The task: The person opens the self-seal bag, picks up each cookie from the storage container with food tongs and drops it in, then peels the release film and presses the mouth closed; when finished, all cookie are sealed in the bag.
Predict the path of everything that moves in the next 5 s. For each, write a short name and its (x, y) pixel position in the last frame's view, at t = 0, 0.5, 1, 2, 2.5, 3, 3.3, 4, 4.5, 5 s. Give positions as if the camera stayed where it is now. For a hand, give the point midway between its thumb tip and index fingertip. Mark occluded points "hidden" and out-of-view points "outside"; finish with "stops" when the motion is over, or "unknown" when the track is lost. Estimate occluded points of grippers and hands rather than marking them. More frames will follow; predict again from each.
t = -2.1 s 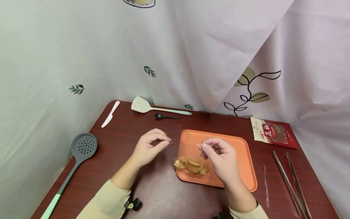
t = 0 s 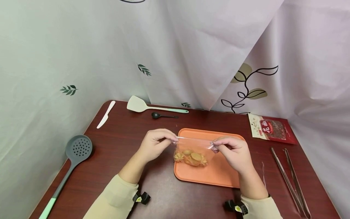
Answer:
clear self-seal bag of cookies: (192, 152) (193, 153) (192, 153) (192, 154) (195, 153) (200, 157) stops
left hand: (172, 141) (172, 142) (175, 145) (172, 143) (179, 142) (198, 147) (208, 148) (206, 150) (204, 150) (201, 150)

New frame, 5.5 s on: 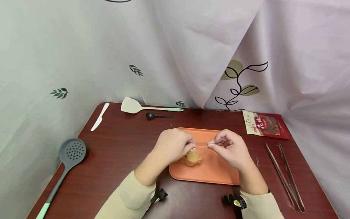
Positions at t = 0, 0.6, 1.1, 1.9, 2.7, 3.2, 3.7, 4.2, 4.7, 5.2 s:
clear self-seal bag of cookies: (192, 156) (192, 155) (190, 155) (191, 152) (191, 152) (167, 166) (150, 168) (151, 161) (152, 156) (153, 152)
left hand: (192, 148) (187, 147) (181, 145) (177, 142) (171, 143) (144, 158) (130, 157) (135, 141) (136, 136) (137, 134)
right hand: (211, 146) (213, 146) (215, 146) (221, 145) (225, 143) (200, 155) (172, 152) (167, 140) (167, 136) (167, 134)

